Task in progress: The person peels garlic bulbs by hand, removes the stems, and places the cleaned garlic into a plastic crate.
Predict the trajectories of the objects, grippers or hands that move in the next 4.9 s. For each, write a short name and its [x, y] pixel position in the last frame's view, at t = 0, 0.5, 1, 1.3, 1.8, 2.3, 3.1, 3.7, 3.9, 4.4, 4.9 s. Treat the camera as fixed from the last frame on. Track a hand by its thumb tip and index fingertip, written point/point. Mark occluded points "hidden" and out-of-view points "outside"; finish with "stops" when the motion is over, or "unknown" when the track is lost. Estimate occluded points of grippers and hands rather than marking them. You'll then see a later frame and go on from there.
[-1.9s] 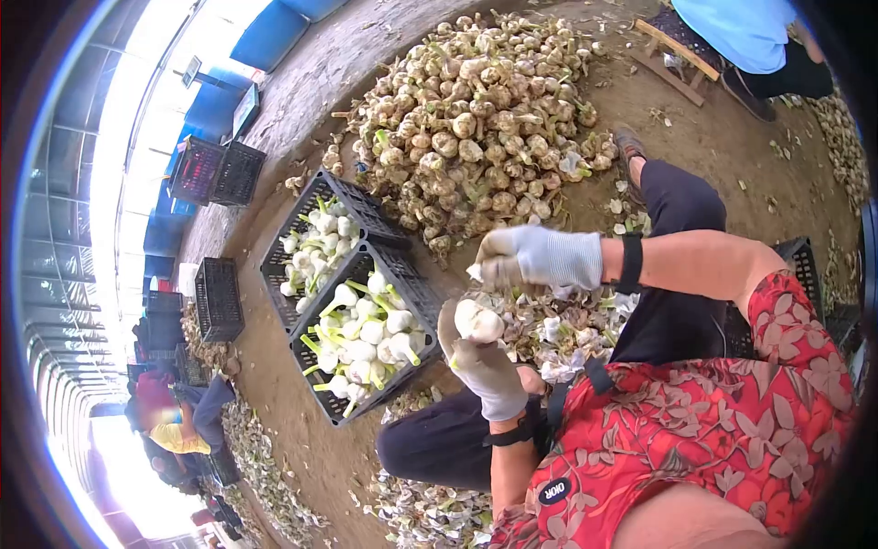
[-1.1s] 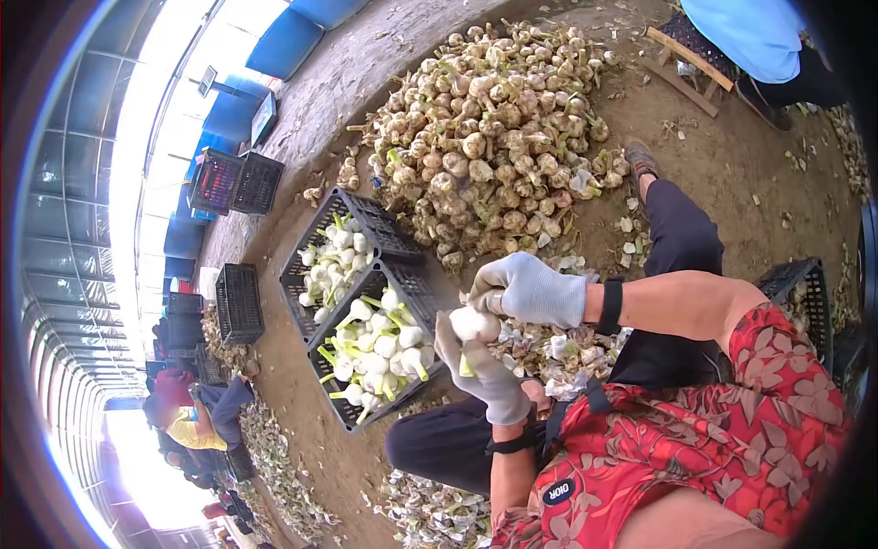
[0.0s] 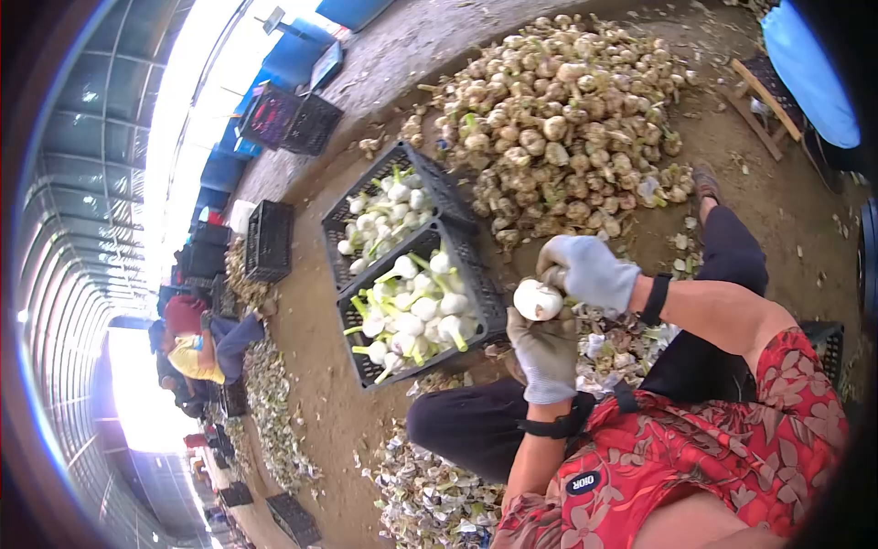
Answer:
garlic bulb: hidden hidden hidden [546, 157] [581, 251] [579, 304] [561, 341] [553, 315] [530, 322] [573, 350] [574, 355]
left hand: [508, 307]/[530, 289] [423, 290]/[444, 272] [542, 150]/[527, 127] [555, 167]/[538, 151] [598, 260]/[561, 234] [575, 319]/[576, 284] [556, 356]/[556, 306] [510, 321]/[548, 289] [517, 336]/[519, 299] [543, 333]/[577, 326] [549, 339]/[569, 329]
right hand: [551, 279]/[545, 270] [571, 244]/[566, 240] [597, 220]/[592, 215] [596, 220]/[591, 211] [580, 223]/[588, 215] [592, 287]/[579, 273] [575, 318]/[561, 298] [567, 294]/[561, 290] [559, 310]/[552, 309] [608, 255]/[605, 246] [593, 353]/[584, 330]

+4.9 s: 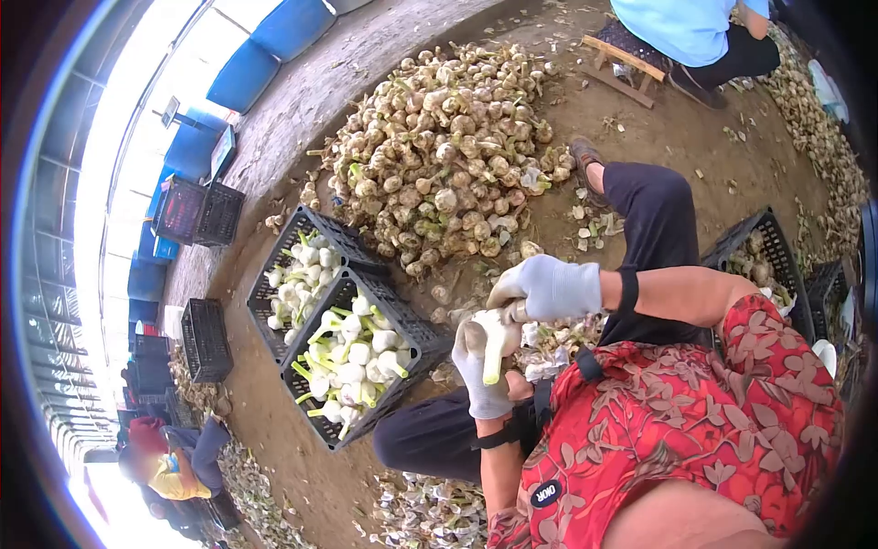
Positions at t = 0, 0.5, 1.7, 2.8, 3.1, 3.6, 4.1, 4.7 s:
garlic bulb: [495, 332] [480, 310] [445, 336] hidden hidden hidden hidden hidden
garlic bulb: hidden hidden hidden [463, 252] [473, 266] [482, 294] [479, 302] [491, 305]
left hand: [464, 325]/[485, 314] [457, 338]/[456, 304] [424, 337]/[438, 318] [471, 245]/[455, 246] [498, 269]/[455, 253] [511, 298]/[466, 279] [437, 302]/[482, 281] [461, 296]/[490, 287]
right hand: [510, 322]/[495, 307] [498, 294]/[496, 286] [504, 354]/[497, 355] [476, 191]/[479, 183] [464, 258]/[473, 248] [497, 273]/[482, 272] [507, 290]/[494, 285] [512, 309]/[498, 306]

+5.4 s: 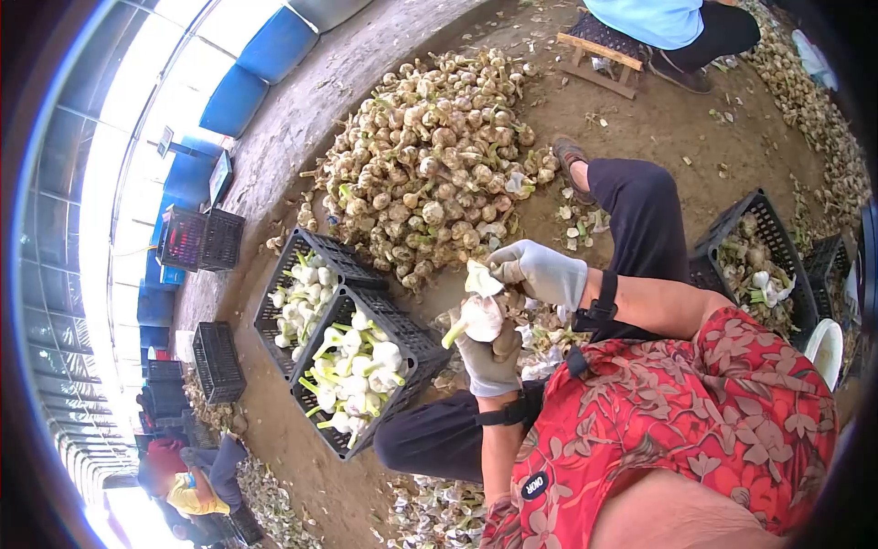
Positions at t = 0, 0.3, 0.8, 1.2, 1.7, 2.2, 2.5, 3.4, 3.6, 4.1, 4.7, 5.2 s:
garlic bulb: [480, 318] [491, 323] [511, 337] [489, 318] [465, 318] [473, 312] [486, 314] [476, 321] [464, 327] [448, 351] hidden hidden
garlic bulb: [520, 255] [520, 255] [520, 255] [520, 255] [520, 255] [520, 255] [520, 255] [520, 255] [520, 255] [520, 255] [520, 255] [494, 280]
left hand: [447, 312]/[488, 302] [455, 312]/[491, 313] [463, 328]/[501, 313] [450, 292]/[492, 287] [468, 323]/[464, 305] [441, 324]/[450, 294] [462, 325]/[463, 295] [463, 341]/[457, 336] [452, 349]/[446, 342] [436, 360]/[426, 336] [414, 296]/[420, 292] [527, 246]/[509, 243]
right hand: [492, 273]/[484, 281] [468, 258]/[461, 263] [472, 246]/[465, 250] [496, 303]/[492, 288] [476, 298]/[470, 285] [472, 283]/[464, 272] [474, 242]/[469, 244] [504, 242]/[493, 250] [501, 265]/[499, 249] [504, 266]/[495, 249] [450, 145]/[445, 153] [454, 140]/[459, 144]

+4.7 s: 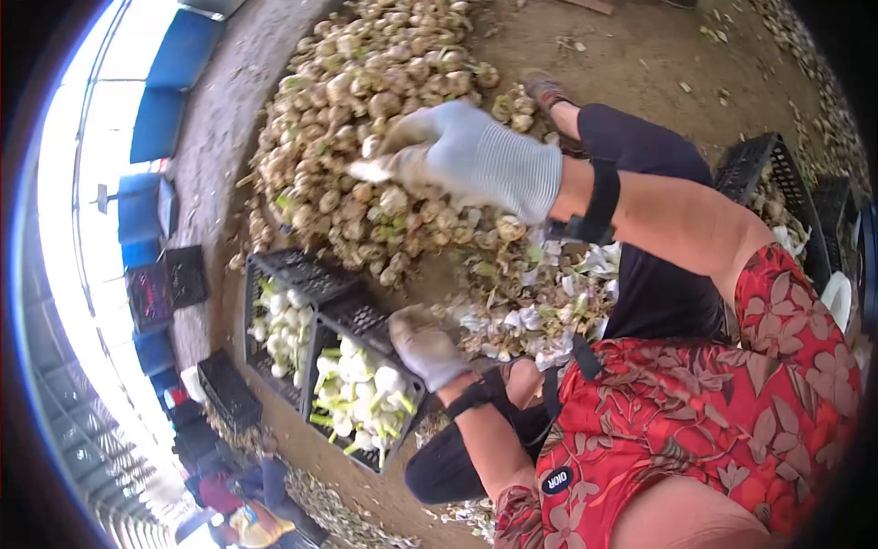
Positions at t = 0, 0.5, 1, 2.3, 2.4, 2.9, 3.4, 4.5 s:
garlic bulb: [510, 228] [481, 320] [449, 407] [468, 413] [469, 407] [493, 420] [475, 423] [480, 448]
left hand: [398, 321]/[404, 313] [516, 220]/[493, 217] [429, 378]/[443, 343] [445, 376]/[444, 345] [434, 372]/[455, 340] [442, 371]/[485, 343] [466, 383]/[441, 350] [487, 406]/[449, 357]
right hand: [389, 168]/[385, 171] [394, 149]/[405, 146] [443, 365]/[440, 330] [500, 366]/[488, 360] [509, 367]/[493, 365] [501, 254]/[491, 240] [490, 375]/[465, 334] [489, 364]/[486, 356]

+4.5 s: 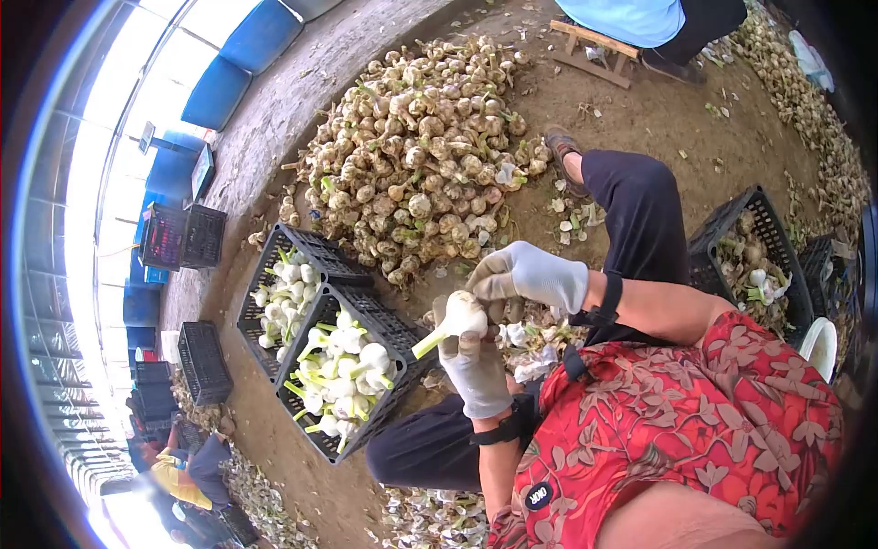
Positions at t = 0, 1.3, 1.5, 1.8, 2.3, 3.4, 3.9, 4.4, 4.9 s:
garlic bulb: [464, 314] [442, 352] [437, 335] [411, 321] hidden hidden hidden hidden hidden
garlic bulb: hidden hidden hidden hidden hidden [452, 289] [454, 320] [453, 317] [484, 335]
left hand: [470, 334]/[444, 300] [416, 357]/[404, 309] [412, 341]/[413, 310] [389, 324]/[389, 294] [379, 275]/[388, 268] [461, 287]/[435, 274] [420, 326]/[457, 293] [421, 323]/[454, 304] [445, 330]/[502, 319]
right hand: [479, 291]/[476, 295] [526, 284]/[518, 273] [482, 284]/[452, 275] [444, 300]/[434, 293] [424, 138]/[423, 144] [435, 281]/[438, 268] [466, 296]/[454, 284] [477, 322]/[464, 308] [490, 253]/[486, 262]

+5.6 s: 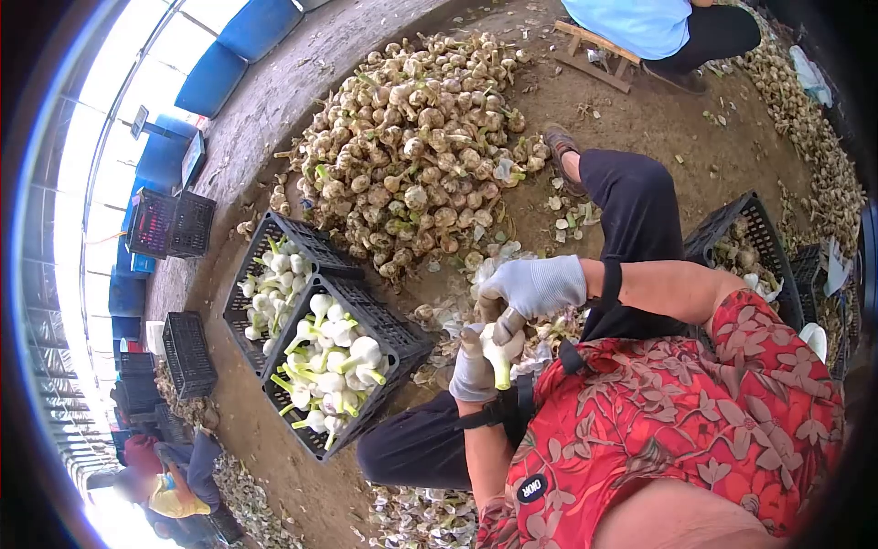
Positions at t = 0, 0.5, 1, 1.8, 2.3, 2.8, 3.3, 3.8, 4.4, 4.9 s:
garlic bulb: [501, 342] [497, 344] [477, 330] [505, 332] [490, 309] [477, 325] hidden hidden hidden hidden
left hand: [455, 336]/[510, 316] [452, 327]/[506, 315] [443, 335]/[480, 319] [508, 339]/[505, 311] [508, 316]/[487, 291] [452, 319]/[450, 308] [465, 318]/[466, 315] [468, 313]/[467, 308] [485, 311]/[455, 305] [506, 326]/[469, 310]
right hand: [499, 344]/[492, 323] [505, 332]/[494, 323] [486, 300]/[487, 293] [485, 291]/[481, 281] [494, 317]/[488, 303] [481, 324]/[450, 303] [351, 281]/[349, 273] [459, 312]/[448, 308] [482, 307]/[479, 314] [481, 316]/[483, 316]

